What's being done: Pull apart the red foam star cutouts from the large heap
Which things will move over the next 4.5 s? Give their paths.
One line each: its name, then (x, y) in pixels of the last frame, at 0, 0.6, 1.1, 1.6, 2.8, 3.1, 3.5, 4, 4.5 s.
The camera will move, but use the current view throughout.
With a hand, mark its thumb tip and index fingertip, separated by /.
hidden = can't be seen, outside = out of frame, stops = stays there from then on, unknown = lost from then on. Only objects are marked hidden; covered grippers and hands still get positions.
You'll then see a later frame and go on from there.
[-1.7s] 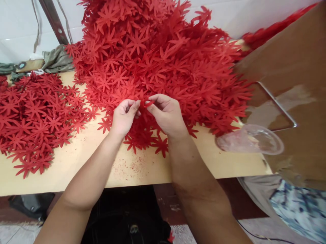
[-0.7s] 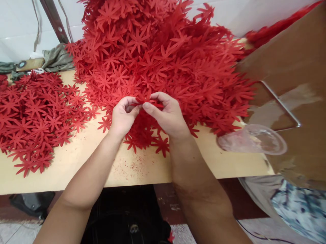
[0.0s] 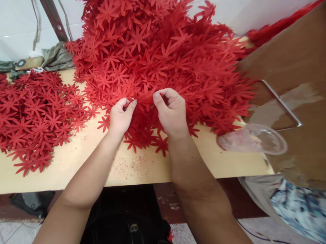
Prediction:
stack of red foam star cutouts: (137, 99) (138, 99) (141, 101) (139, 98) (153, 110) (153, 107) (135, 104) hidden hidden
left hand: (136, 100)/(137, 104) (143, 99)/(138, 105) (149, 101)/(144, 106) (145, 97)/(131, 112) (149, 109)/(150, 115) (151, 105)/(148, 113) (130, 105)/(132, 100) (89, 117)/(85, 109) (87, 120)/(85, 108)
right hand: (153, 92)/(152, 100) (145, 99)/(144, 98) (162, 89)/(161, 98) (147, 96)/(142, 98) (164, 99)/(162, 91) (157, 109)/(153, 103) (167, 102)/(165, 94) (123, 124)/(121, 117) (95, 125)/(94, 123)

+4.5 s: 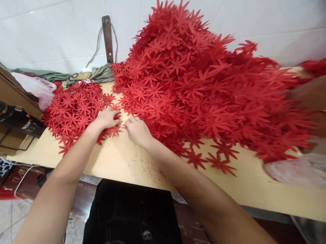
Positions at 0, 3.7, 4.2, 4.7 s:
stack of red foam star cutouts: (117, 117) hidden hidden (148, 119)
left hand: (121, 121)/(119, 112) (160, 103)/(200, 95) (161, 100)/(179, 92) (143, 108)/(152, 106)
right hand: (128, 127)/(125, 125) (182, 107)/(165, 86) (172, 109)/(156, 92) (142, 115)/(142, 103)

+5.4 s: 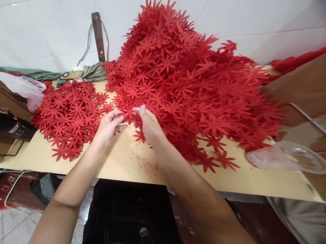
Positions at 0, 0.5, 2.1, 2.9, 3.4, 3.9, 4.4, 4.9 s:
stack of red foam star cutouts: (129, 115) (137, 115) (158, 117) (155, 112) (157, 108) (155, 111) (162, 111) (159, 116)
stack of red foam star cutouts: hidden (113, 121) (115, 128) stops
left hand: (125, 117)/(123, 115) (117, 115)/(119, 112) (165, 118)/(157, 115) (154, 117)/(151, 113) (157, 113)/(152, 108) (157, 112)/(151, 112) (137, 105)/(133, 106) (167, 116)/(160, 116)
right hand: (141, 103)/(132, 110) (138, 122)/(132, 100) (287, 140)/(303, 146) (150, 117)/(154, 114) (159, 107)/(166, 117) (156, 114)/(155, 119) (159, 112)/(164, 118) (163, 110)/(163, 120)

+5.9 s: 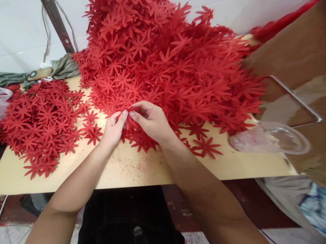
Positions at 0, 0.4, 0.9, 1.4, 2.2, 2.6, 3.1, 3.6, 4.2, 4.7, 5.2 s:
stack of red foam star cutouts: (129, 117) (134, 114) (129, 115) (135, 110) (131, 117) (126, 111) (130, 116) (128, 119) (132, 117) (141, 113) (153, 102)
left hand: (131, 109)/(127, 121) (140, 115)/(132, 120) (131, 110)/(123, 122) (138, 113)/(130, 124) (143, 117)/(136, 117) (127, 107)/(123, 113) (136, 114)/(130, 119) (124, 108)/(130, 112) (131, 115)/(128, 117) (139, 117)/(131, 120) (137, 118)/(132, 110)
right hand: (127, 113)/(129, 112) (154, 94)/(151, 95) (156, 97)/(150, 94) (136, 107)/(139, 108) (132, 111)/(149, 120) (150, 99)/(151, 106) (126, 120)/(128, 117) (166, 90)/(163, 103) (127, 119)/(129, 110) (141, 105)/(142, 111) (150, 98)/(156, 112)

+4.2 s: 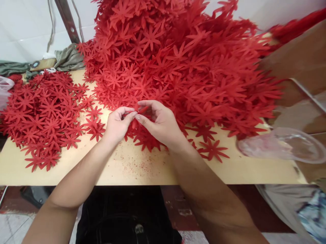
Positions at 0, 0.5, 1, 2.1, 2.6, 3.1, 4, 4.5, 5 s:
stack of red foam star cutouts: (138, 114) (148, 110) (163, 98) hidden hidden hidden hidden hidden hidden
stack of red foam star cutouts: (95, 127) (95, 127) (95, 127) (96, 133) (102, 117) (130, 97) (128, 101) (135, 112) (131, 106)
left hand: (136, 112)/(134, 113) (146, 114)/(137, 116) (144, 115)/(138, 107) (151, 127)/(155, 125) (145, 129)/(151, 123) (126, 103)/(131, 105) (125, 104)/(123, 102) (139, 111)/(137, 107) (127, 107)/(128, 100)
right hand: (134, 116)/(135, 106) (149, 101)/(149, 107) (161, 93)/(164, 109) (98, 139)/(99, 134) (98, 120)/(101, 115) (129, 104)/(135, 109) (144, 95)/(150, 110) (137, 99)/(149, 120) (160, 94)/(174, 71)

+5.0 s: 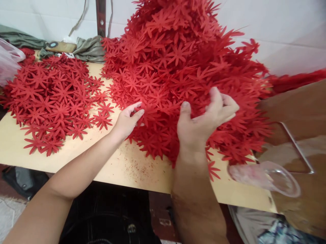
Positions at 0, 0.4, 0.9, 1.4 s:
stack of red foam star cutouts: (146, 110) (151, 111) (153, 113) (152, 114)
left hand: (144, 110)/(144, 103) (147, 113)/(148, 107) (150, 117)/(154, 107) (151, 117)/(147, 118)
right hand: (180, 105)/(199, 87) (146, 115)/(149, 106) (172, 103)/(170, 112) (175, 106)/(175, 104)

